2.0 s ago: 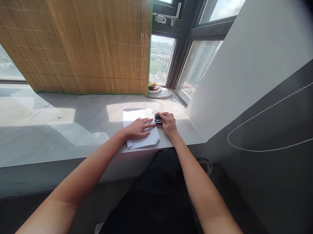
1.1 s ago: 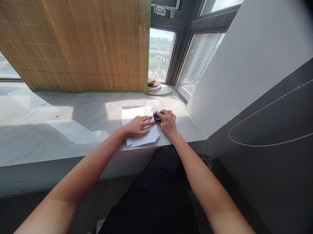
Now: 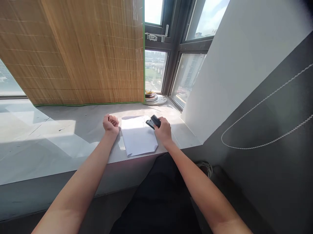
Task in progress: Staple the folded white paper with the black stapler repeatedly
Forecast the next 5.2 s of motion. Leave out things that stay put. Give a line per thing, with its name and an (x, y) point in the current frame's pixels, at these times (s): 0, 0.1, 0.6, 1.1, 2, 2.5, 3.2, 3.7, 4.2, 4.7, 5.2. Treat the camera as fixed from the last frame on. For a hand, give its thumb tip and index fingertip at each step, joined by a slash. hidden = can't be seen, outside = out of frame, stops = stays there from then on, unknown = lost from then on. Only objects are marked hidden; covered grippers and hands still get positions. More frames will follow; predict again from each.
black stapler: (154, 122) (141, 124) (154, 126) (108, 138) (108, 138) (108, 138) (135, 133) (134, 130) stops
folded white paper: (139, 136) (139, 136) (156, 135) (164, 133) (110, 147) (114, 148) (138, 139) stops
left hand: (110, 111)/(109, 122) (108, 110)/(107, 122) (108, 110)/(108, 122) (111, 111)/(110, 122) (60, 117)/(69, 129) (69, 116)/(75, 128) (121, 121)/(115, 127) (122, 124)/(122, 128) stops
right hand: (155, 124)/(155, 121) (145, 127)/(145, 124) (155, 130)/(155, 127) (159, 114)/(158, 111) (105, 122)/(105, 115) (111, 133)/(108, 132) (134, 127)/(138, 128) (138, 132)/(132, 126) (149, 119)/(147, 126) (147, 125)/(155, 127) (146, 127)/(155, 125)

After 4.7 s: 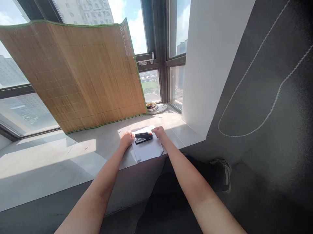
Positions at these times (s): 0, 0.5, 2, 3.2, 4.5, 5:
black stapler: (144, 137) (144, 137) (144, 138) (135, 135) (144, 138) (143, 138)
small strip of staples: hidden hidden hidden hidden (127, 134) (139, 129)
left hand: (132, 135)/(132, 139) (132, 135)/(132, 139) (132, 135)/(133, 139) (122, 134)/(128, 131) (128, 131)/(128, 126) (137, 135)/(140, 131)
right hand: (152, 132)/(159, 132) (152, 134)/(159, 131) (152, 134)/(159, 131) (141, 135)/(135, 136) (144, 137)/(144, 132) (138, 138)/(132, 136)

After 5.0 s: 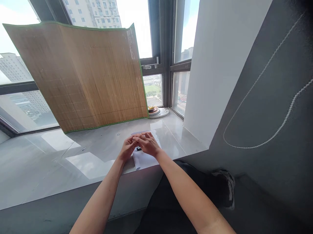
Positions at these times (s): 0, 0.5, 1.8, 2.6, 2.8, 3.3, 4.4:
black stapler: (139, 148) (139, 148) (139, 148) (139, 148) (139, 148) (147, 144) (147, 144)
small strip of staples: (139, 133) (151, 129) hidden hidden hidden hidden hidden
left hand: (137, 140)/(140, 135) (128, 136)/(132, 133) (122, 136)/(125, 133) (124, 141)/(127, 139) (128, 141)/(130, 138) (137, 147)/(137, 147) (134, 147)/(136, 148)
right hand: (137, 142)/(132, 140) (151, 131)/(150, 130) (164, 132)/(162, 130) (160, 134)/(156, 133) (155, 135)/(151, 135) (153, 138)/(148, 140) (143, 142)/(143, 138)

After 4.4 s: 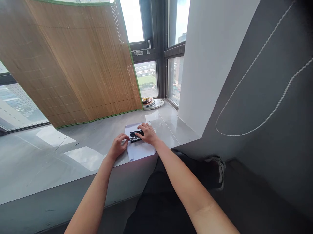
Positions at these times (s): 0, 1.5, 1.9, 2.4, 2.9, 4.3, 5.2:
black stapler: (137, 136) (159, 124) (155, 128) (155, 128) (155, 128) (162, 124) (144, 135)
left hand: (127, 140)/(130, 141) (133, 143)/(135, 138) (133, 143)/(135, 139) (148, 142)/(154, 135) (149, 141)/(154, 134) (149, 141)/(154, 131) (122, 116)/(121, 126)
right hand: (136, 134)/(137, 130) (161, 124)/(156, 120) (156, 129)/(151, 125) (157, 127)/(151, 124) (159, 127)/(150, 124) (167, 127)/(162, 117) (147, 137)/(146, 134)

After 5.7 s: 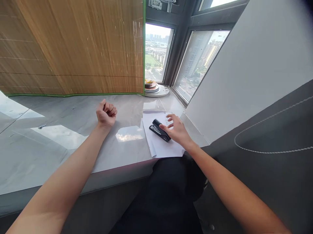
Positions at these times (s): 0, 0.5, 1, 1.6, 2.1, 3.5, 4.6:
black stapler: (160, 130) (114, 133) (114, 133) (114, 133) (114, 133) (137, 131) (141, 131)
folded white paper: (163, 135) (163, 136) (118, 140) (116, 140) (140, 136) (144, 145) (144, 145)
left hand: (105, 96)/(104, 111) (71, 91)/(82, 110) (67, 93)/(75, 111) (70, 93)/(78, 110) (108, 100)/(100, 113) (124, 128)/(128, 123) (122, 125)/(128, 121)
right hand: (161, 123)/(165, 118) (151, 112)/(154, 106) (110, 112)/(117, 106) (103, 123)/(100, 121) (131, 120)/(126, 118) (139, 131)/(135, 121) (149, 124)/(142, 126)

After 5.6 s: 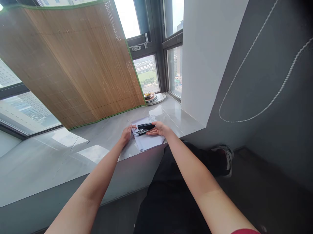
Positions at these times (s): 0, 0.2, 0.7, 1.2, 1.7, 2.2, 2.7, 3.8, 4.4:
black stapler: (146, 129) (146, 129) (139, 125) (143, 121) (143, 129) stops
small strip of staples: hidden hidden hidden hidden hidden (126, 130) hidden (159, 113) (160, 112)
left hand: (132, 125)/(137, 129) (130, 124)/(135, 128) (122, 127)/(128, 122) (120, 129)/(121, 131) (119, 128)/(119, 134) (123, 127)/(123, 127) (125, 125)/(129, 127) (130, 124)/(128, 124) (128, 125)/(129, 125)
right hand: (152, 123)/(149, 126) (149, 121)/(149, 124) (144, 120)/(147, 119) (148, 117)/(151, 117) (149, 122)/(149, 123) (150, 118)/(150, 120) (132, 135)/(126, 139) (159, 113)/(159, 113) (163, 110)/(160, 111)

